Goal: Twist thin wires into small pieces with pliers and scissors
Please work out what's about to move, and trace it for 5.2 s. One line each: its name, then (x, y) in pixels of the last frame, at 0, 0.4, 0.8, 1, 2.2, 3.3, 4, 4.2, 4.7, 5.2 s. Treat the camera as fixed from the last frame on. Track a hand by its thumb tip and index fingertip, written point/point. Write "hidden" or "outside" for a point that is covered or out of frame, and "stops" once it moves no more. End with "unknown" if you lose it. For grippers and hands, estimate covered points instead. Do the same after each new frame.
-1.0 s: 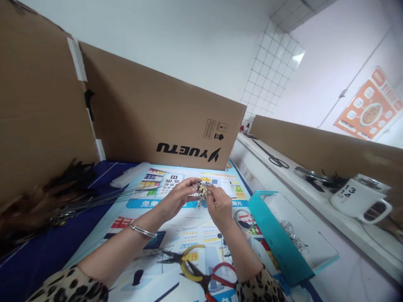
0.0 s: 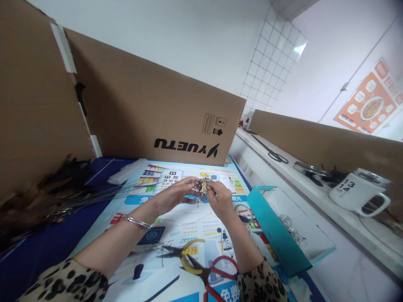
tangled bunch of small silver wire pieces: (202, 187) (201, 188) (202, 188) (201, 189) (199, 188) (202, 187) (200, 186) (201, 187) (203, 183) (194, 186)
left hand: (193, 184)/(200, 180) (194, 183)/(200, 181) (191, 179)/(198, 177) (190, 178)/(197, 178) (191, 179)/(191, 180) (202, 194)/(199, 179) (199, 194)/(201, 177) (199, 194)/(203, 178) (202, 192)/(207, 177) (192, 185)/(194, 175)
right hand: (212, 189)/(205, 188) (211, 189)/(204, 189) (213, 188)/(207, 187) (212, 188)/(206, 186) (211, 190)/(204, 187) (213, 187)/(207, 186) (212, 188)/(205, 188) (210, 189)/(204, 189) (207, 192)/(202, 187) (197, 199)/(193, 191)

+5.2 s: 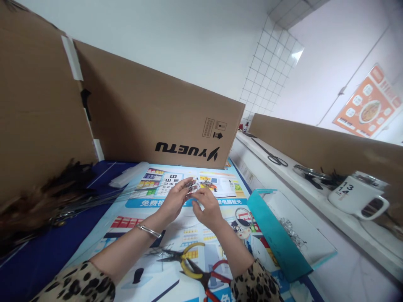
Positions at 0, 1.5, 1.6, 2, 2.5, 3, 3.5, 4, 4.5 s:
tangled bunch of small silver wire pieces: (194, 189) (199, 193) (204, 192) (208, 193) (205, 198) (206, 197) (201, 191) (206, 185) (209, 184)
tangled clump of silver wire pieces: hidden hidden (189, 189) (185, 177) (188, 179) (185, 176) stops
left hand: (192, 188)/(194, 178) (196, 190)/(198, 184) (189, 185)/(190, 180) (186, 171)/(185, 170) (191, 179)/(190, 176) (204, 196)/(206, 193) (199, 192)/(202, 190) (195, 190)/(196, 190) (197, 195)/(198, 187)
right hand: (197, 202)/(193, 194) (205, 192)/(205, 188) (214, 188)/(213, 184) (218, 194)/(215, 191) (205, 204)/(206, 192) (208, 203)/(208, 190) (206, 192)/(205, 189) (215, 186)/(214, 186) (221, 183)/(220, 183)

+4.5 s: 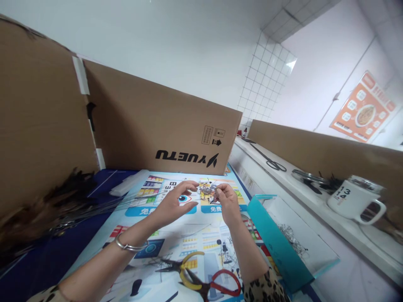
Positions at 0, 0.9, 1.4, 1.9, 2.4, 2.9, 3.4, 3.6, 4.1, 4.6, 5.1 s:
tangled bunch of small silver wire pieces: (207, 191) (201, 195) (201, 195) (205, 197) (201, 197) (204, 198) (203, 200) (202, 200) (201, 205) (203, 199) (199, 203)
left hand: (196, 202)/(197, 194) (195, 204)/(192, 205) (196, 202)/(191, 202) (200, 210)/(203, 201) (194, 207)/(193, 207) (196, 209)/(205, 189) (198, 212)/(202, 200) (200, 208)/(202, 200) (200, 207)/(200, 201) (204, 209)/(202, 195) (203, 209)/(199, 201)
right hand: (219, 190)/(218, 190) (215, 192)/(212, 191) (206, 200)/(209, 191) (211, 196)/(211, 193) (210, 194)/(210, 193) (210, 196)/(210, 186) (209, 197)/(210, 187) (209, 197)/(209, 188) (208, 199)/(207, 190) (211, 195)/(211, 188) (207, 197)/(208, 191)

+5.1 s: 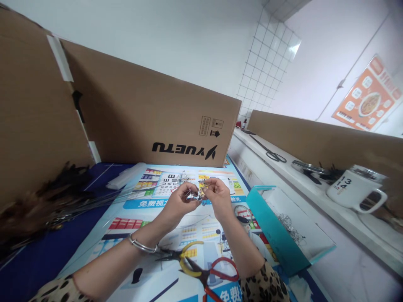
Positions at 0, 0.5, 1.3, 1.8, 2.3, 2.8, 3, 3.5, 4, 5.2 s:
tangled bunch of small silver wire pieces: (196, 195) (199, 192) (191, 198) (191, 194) (189, 204) (189, 200) (185, 198) (185, 197) (180, 187) (184, 185)
left hand: (201, 201)/(197, 193) (193, 189)/(200, 184) (189, 188)/(195, 188) (189, 189)/(191, 182) (191, 196)/(195, 189) (189, 195)/(190, 194) (186, 191)/(189, 191) (186, 192)/(185, 187) (179, 190)/(178, 187) (183, 186)/(185, 185)
right hand: (205, 189)/(206, 183) (207, 190)/(207, 185) (199, 195)/(191, 192) (204, 189)/(200, 184) (192, 198)/(191, 196) (190, 191)/(192, 193) unknown

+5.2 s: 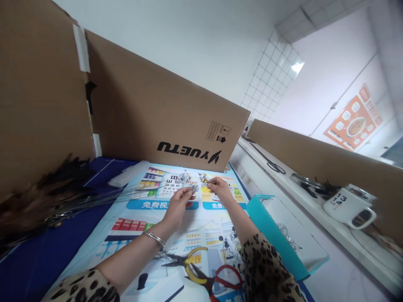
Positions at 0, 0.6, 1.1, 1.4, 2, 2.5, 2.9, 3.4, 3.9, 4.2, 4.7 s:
tangled bunch of small silver wire pieces: (193, 190) (203, 189) (205, 196) (206, 197) (202, 193) (203, 194) (202, 195) (204, 198) (203, 195) (197, 189) (202, 194)
left hand: (193, 191)/(193, 189) (201, 188)/(201, 189) (204, 194)/(203, 187) (204, 195)/(205, 187) (194, 185)/(195, 181) (200, 194)/(199, 187) (200, 193)/(200, 190) (202, 199)/(201, 199) (196, 191)/(194, 194) (194, 185)/(191, 188) (198, 195)/(197, 197)
right hand: (209, 184)/(209, 184) (210, 192)/(206, 191) (206, 197)/(207, 196) (207, 196)/(209, 197) (217, 190)/(218, 192) (213, 191)/(215, 192) (209, 194)/(206, 192) (205, 199)/(205, 200) (212, 192)/(211, 194) (214, 191)/(213, 192) (203, 199)/(203, 196)

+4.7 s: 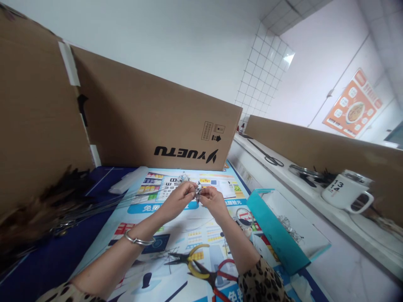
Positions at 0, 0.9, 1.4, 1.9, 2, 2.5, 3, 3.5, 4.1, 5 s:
left hand: (194, 193)/(193, 196) (193, 191)/(190, 193) (193, 197)/(192, 198) (192, 198)/(191, 198) (195, 199)/(194, 199) (190, 192)/(192, 190) (185, 187)/(186, 187) (187, 184)/(188, 183) (177, 255)/(179, 253) (155, 265)/(162, 258)
right hand: (199, 197)/(199, 194) (202, 196)/(201, 192) (203, 200)/(202, 199) (204, 197)/(204, 194) (201, 198)/(200, 191) (216, 186)/(214, 182) (205, 179)/(205, 181) (213, 200)/(211, 196) (218, 276)/(217, 268) (210, 280)/(210, 275)

